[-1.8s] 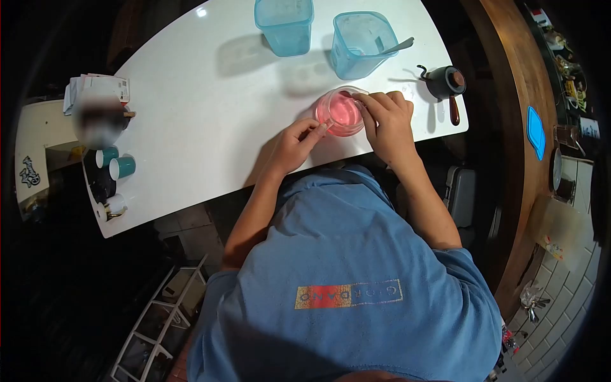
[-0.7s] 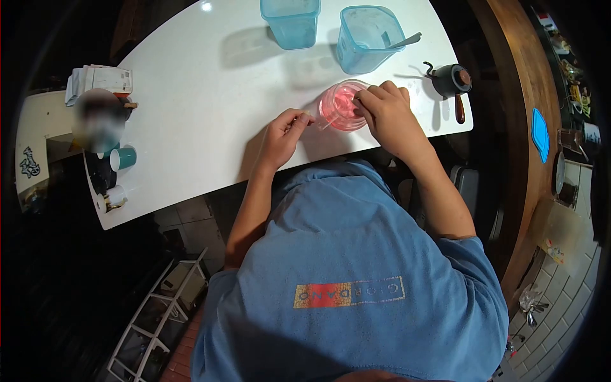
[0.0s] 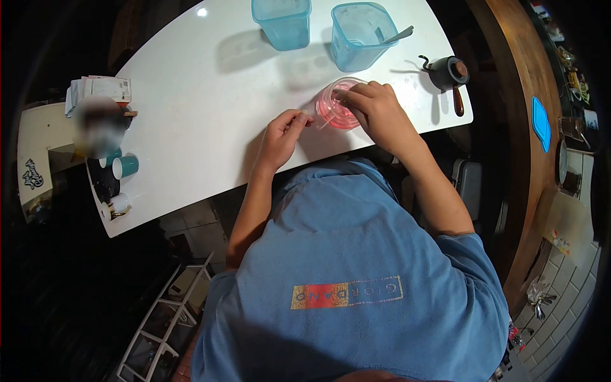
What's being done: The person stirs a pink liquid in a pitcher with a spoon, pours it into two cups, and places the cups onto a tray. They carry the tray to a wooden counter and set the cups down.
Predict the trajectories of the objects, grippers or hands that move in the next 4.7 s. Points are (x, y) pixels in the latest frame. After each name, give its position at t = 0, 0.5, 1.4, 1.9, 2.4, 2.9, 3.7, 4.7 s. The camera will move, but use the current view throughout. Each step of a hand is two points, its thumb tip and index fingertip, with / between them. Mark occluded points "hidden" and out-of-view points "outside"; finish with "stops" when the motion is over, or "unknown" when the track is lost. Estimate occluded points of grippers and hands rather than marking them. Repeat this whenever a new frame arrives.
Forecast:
clear glass pitcher: (342, 104) (342, 104) (342, 104) (342, 104) (342, 104) (341, 105) (340, 103) (324, 93)
metal spoon: (337, 98) (341, 102) (358, 98) (384, 113) (487, 144) (464, 108) (461, 106) (456, 112)
left hand: (302, 113)/(311, 119) (303, 111)/(312, 117) (306, 106)/(315, 116) (310, 100)/(317, 112) (317, 94)/(323, 107) (319, 104)/(323, 112) (331, 120)/(331, 123) (251, 179)/(262, 176)
right hand: (353, 103)/(346, 97) (355, 102)/(351, 100) (364, 112)/(360, 100) (393, 149)/(396, 140) (491, 177)/(491, 165) (470, 124)/(468, 117) (457, 130)/(459, 128) (345, 125)/(350, 78)

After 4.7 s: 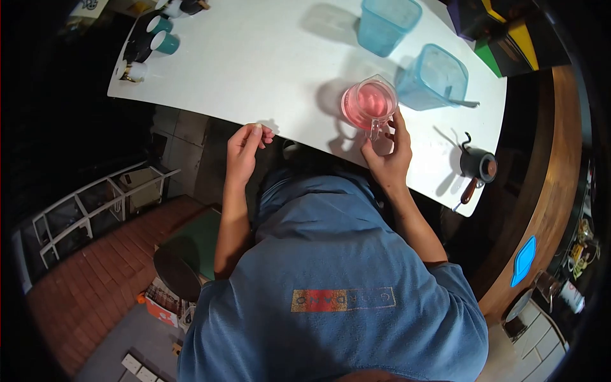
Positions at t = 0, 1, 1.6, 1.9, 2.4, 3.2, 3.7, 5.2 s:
clear glass pitcher: (368, 104) (368, 104) (363, 98) (352, 47) outside outside outside outside
teal cup with white interior: (165, 43) (162, 42) (163, 44) (186, 46) (202, 30) (227, 29) (229, 30) (246, 32)
left hand: (258, 123)/(269, 128) (175, 44)/(160, 44) (175, 43)/(166, 37) (198, 58)/(197, 34) (211, 46)/(213, 14) (235, 45)/(235, 13) (237, 46)/(238, 14) (251, 49)/(256, 17)
right hand: (367, 139)/(400, 106) (361, 105)/(369, 101) (377, 83)/(373, 71) (356, 7)/outside outside outside outside outside

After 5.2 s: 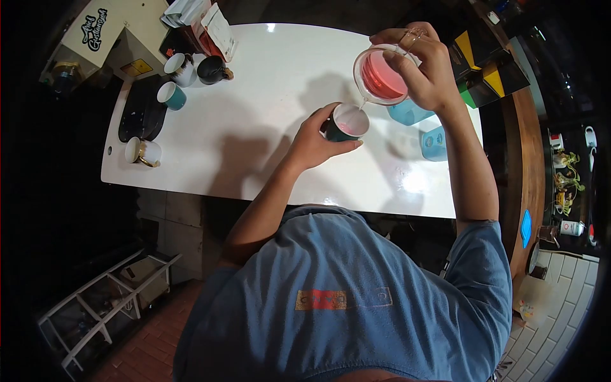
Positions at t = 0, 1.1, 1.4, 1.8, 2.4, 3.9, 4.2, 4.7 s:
clear glass pitcher: (384, 73) (390, 76) (390, 78) (389, 80) (386, 89) (383, 96) stops
teal cup with white interior: (347, 124) (352, 127) (351, 129) (351, 133) (354, 132) stops
left hand: (356, 142)/(344, 105) (363, 148)/(350, 110) (361, 150)/(350, 114) (360, 152)/(351, 116) (363, 152)/(351, 112) stops
right hand: (393, 56)/(380, 39) (398, 61)/(386, 43) (398, 63)/(386, 44) (397, 65)/(385, 47) (393, 73)/(383, 58) (394, 87)/(383, 66) (394, 88)/(382, 66) (397, 88)/(388, 65)

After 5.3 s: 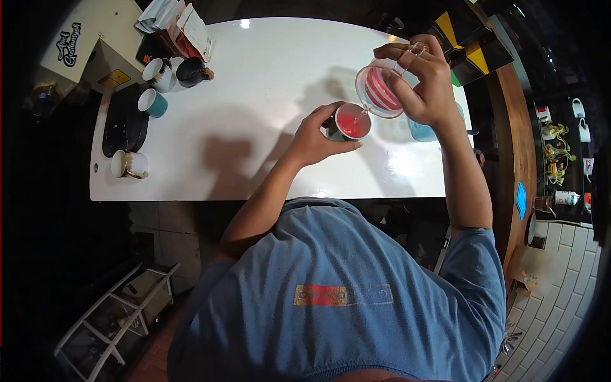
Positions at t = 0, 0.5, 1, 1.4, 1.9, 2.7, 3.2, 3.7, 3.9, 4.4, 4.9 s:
clear glass pitcher: (386, 86) (402, 100) (412, 131) (412, 134) (378, 116) (379, 64) (356, 48) (346, 49) (346, 49) (353, 54) (370, 59)
teal cup with white interior: (350, 123) (317, 114) (289, 95) stops
teal cup with white interior: (152, 103) (152, 103) (152, 103) (152, 103) (150, 101) (220, 99) (309, 95) (313, 96) (316, 98) (324, 105) (333, 106)
left hand: (359, 144)/(347, 104) (330, 132)/(318, 99) (301, 105)/(285, 84) (260, 89)/(235, 75) (164, 89)/(134, 112) (244, 107)/(221, 79) (327, 113)/(310, 75) (329, 115)/(314, 75) (332, 116)/(314, 75) (342, 123)/(323, 85) (349, 124)/(333, 87)
right hand: (394, 75)/(387, 58) (424, 80)/(414, 70) (439, 120)/(428, 106) (439, 122)/(426, 110) (405, 101)/(389, 94) (406, 43)/(386, 29) (363, 31)/(353, 20) (353, 37)/(339, 20) (352, 37)/(338, 22) (358, 44)/(348, 30) (376, 51)/(367, 38)

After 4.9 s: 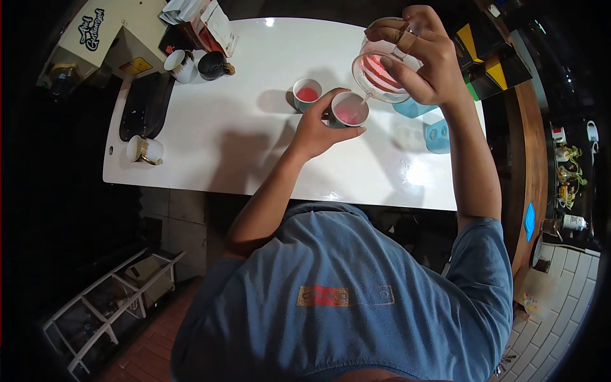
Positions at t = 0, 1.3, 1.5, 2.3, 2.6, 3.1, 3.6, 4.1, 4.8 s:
clear glass pitcher: (385, 67) (407, 76) (410, 77) (410, 77) (411, 77) (413, 79) (414, 81) (414, 84) (444, 99)
teal cup with white interior: (348, 111) (368, 113) (368, 113) (370, 111) (371, 113) (373, 115) (374, 117) (377, 119) (365, 108)
left hand: (363, 130)/(350, 91) (378, 133)/(370, 96) (379, 133)/(371, 96) (380, 131)/(372, 95) (382, 133)/(373, 96) (383, 134)/(375, 97) (384, 136)/(376, 99) (385, 138)/(377, 101) (372, 123)/(360, 93)

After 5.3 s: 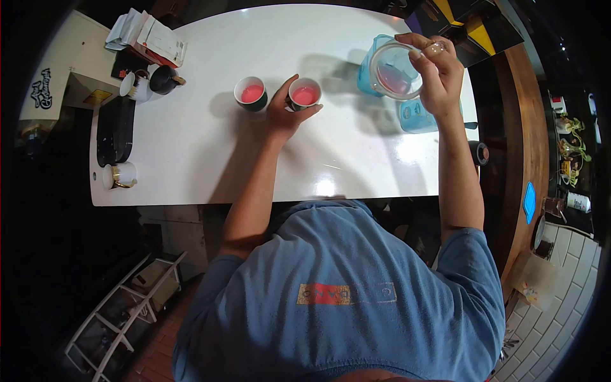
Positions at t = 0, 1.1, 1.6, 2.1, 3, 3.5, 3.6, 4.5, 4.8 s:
clear glass pitcher: (397, 71) (240, 67) (238, 68) (240, 67) (237, 70) (289, 54) (298, 62) stops
left hand: (320, 106)/(300, 77) (211, 151)/(207, 142) (218, 148)/(215, 140) (218, 141)/(216, 140) (218, 144)/(216, 141) (224, 142)/(221, 140) (224, 141)/(221, 140) unknown
right hand: (416, 54)/(406, 46) (232, 63)/(226, 48) (231, 69)/(225, 54) (235, 67)/(230, 54) (231, 68)/(225, 55) (289, 37)/(290, 29) (298, 51)/(291, 37) (303, 80)/(303, 66) (303, 85)/(296, 71)

